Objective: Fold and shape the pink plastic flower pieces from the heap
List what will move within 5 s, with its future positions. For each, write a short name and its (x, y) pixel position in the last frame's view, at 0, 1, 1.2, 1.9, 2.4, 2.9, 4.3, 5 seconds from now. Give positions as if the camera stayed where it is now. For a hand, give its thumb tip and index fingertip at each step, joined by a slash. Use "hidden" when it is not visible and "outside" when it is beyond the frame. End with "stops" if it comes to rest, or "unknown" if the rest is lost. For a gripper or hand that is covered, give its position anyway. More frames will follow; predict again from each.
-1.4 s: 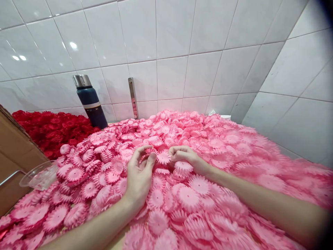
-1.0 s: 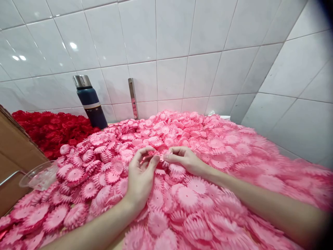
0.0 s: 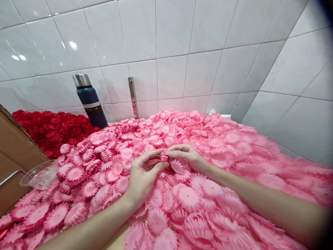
left hand: (169, 163)/(166, 150) (164, 158)/(161, 148) (158, 152)/(153, 148) (167, 160)/(162, 146) (162, 154)/(155, 140) (166, 159)/(163, 144) (171, 164)/(168, 150) (167, 161)/(160, 149)
right hand: (168, 154)/(165, 156) (166, 156)/(166, 161) (168, 155)/(170, 160) (163, 157)/(166, 161) (167, 155)/(174, 152) (168, 155)/(166, 156) (169, 156)/(170, 160) (167, 148)/(167, 161)

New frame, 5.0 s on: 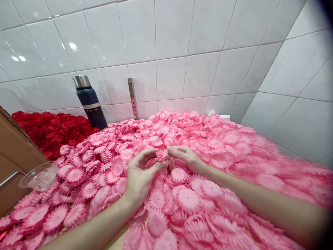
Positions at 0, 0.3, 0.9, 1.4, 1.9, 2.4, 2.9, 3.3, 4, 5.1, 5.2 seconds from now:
stack of pink plastic flower pieces: (162, 156) (163, 157) (162, 156) (163, 157) (162, 158) (163, 158) (162, 156) (161, 156) (170, 164) (172, 164) (167, 160)
left hand: (166, 162)/(159, 150) (162, 158)/(154, 150) (168, 163)/(162, 151) (169, 165)/(165, 153) (169, 165)/(165, 154) (170, 165)/(166, 154) (162, 156)/(159, 154) (163, 157)/(160, 151) (152, 151)/(145, 147) (153, 151)/(145, 144) (160, 156)/(150, 145)
right hand: (167, 149)/(167, 162) (164, 159)/(167, 165) (168, 157)/(170, 158) (166, 159)/(165, 160) (167, 159)/(164, 160) (167, 158)/(165, 159) (167, 158)/(168, 162) (166, 159)/(166, 163) (175, 158)/(178, 164) (175, 160)/(182, 164) (173, 159)/(185, 160)

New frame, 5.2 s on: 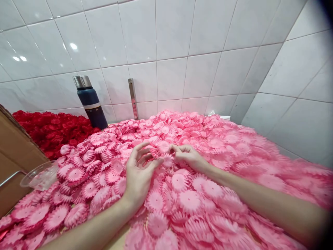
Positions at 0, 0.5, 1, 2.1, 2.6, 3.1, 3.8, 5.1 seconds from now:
stack of pink plastic flower pieces: (168, 160) (165, 159) (165, 161) (171, 161) (162, 156) (159, 154) (163, 162) (163, 157)
left hand: (161, 156)/(151, 144) (170, 166)/(165, 152) (172, 167)/(168, 153) (152, 150)/(148, 148) (164, 159)/(158, 150) (164, 158)/(157, 148) (173, 169)/(169, 153) (165, 160)/(160, 151)
right hand: (174, 159)/(186, 160) (169, 156)/(178, 158) (169, 158)/(166, 162) (172, 156)/(176, 165) (162, 159)/(171, 165) (174, 165)/(181, 158) (167, 159)/(168, 163) (169, 154)/(169, 159)

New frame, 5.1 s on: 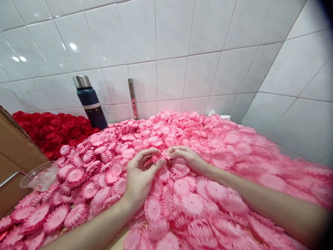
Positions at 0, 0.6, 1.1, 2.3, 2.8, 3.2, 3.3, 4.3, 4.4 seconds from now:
stack of pink plastic flower pieces: (163, 158) (162, 157) (161, 157) (173, 157) (165, 157) (163, 156) (163, 156) (156, 159) (154, 156)
right hand: (169, 154)/(169, 159) (165, 159)/(164, 162) (165, 159)/(162, 161) (174, 147)/(185, 160) (165, 161)/(168, 156) (166, 152)/(171, 156) (167, 150)/(173, 155) (167, 149)/(165, 152) (167, 148)/(165, 152)

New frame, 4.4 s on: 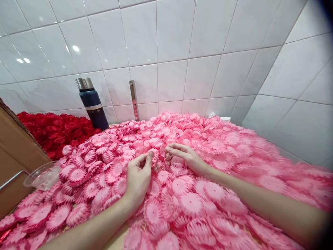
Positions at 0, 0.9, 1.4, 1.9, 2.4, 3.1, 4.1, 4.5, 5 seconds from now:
stack of pink plastic flower pieces: (155, 157) (167, 160) (164, 164) (164, 158) (166, 159) (162, 161) (163, 160) (162, 159) (160, 153)
left hand: (157, 153)/(157, 167) (167, 160)/(159, 172) (164, 157)/(158, 173) (163, 157)/(163, 164) (165, 157)/(165, 156) (161, 156)/(160, 154) (164, 159)/(165, 159) (164, 158)/(166, 158) (152, 153)/(154, 156)
right hand: (167, 149)/(165, 153) (171, 142)/(171, 152) (170, 143)/(173, 151) (167, 150)/(167, 149) (164, 157)/(164, 155) (164, 165)/(162, 162) (166, 159)/(164, 164) (165, 158)/(166, 163) (170, 150)/(173, 157)

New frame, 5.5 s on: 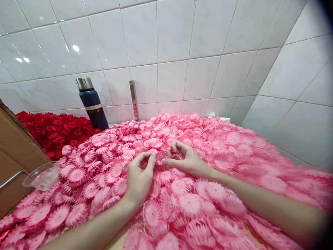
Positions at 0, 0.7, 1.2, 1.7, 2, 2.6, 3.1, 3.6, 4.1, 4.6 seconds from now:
left hand: (158, 156)/(160, 156) (153, 153)/(156, 155) (154, 154)/(155, 159) (154, 155)/(153, 153) (158, 158)/(161, 156) (163, 159)/(164, 160) (160, 158)/(160, 159) (160, 158)/(159, 159) (162, 159)/(162, 156) (161, 159)/(163, 154)
right hand: (165, 162)/(176, 155) (166, 157)/(170, 159) (166, 158)/(173, 160) (165, 162)/(168, 153) (164, 158)/(166, 154) (166, 159)/(174, 153) (166, 157)/(170, 153) (166, 152)/(169, 152) (167, 153)/(169, 153) (165, 159)/(168, 160)

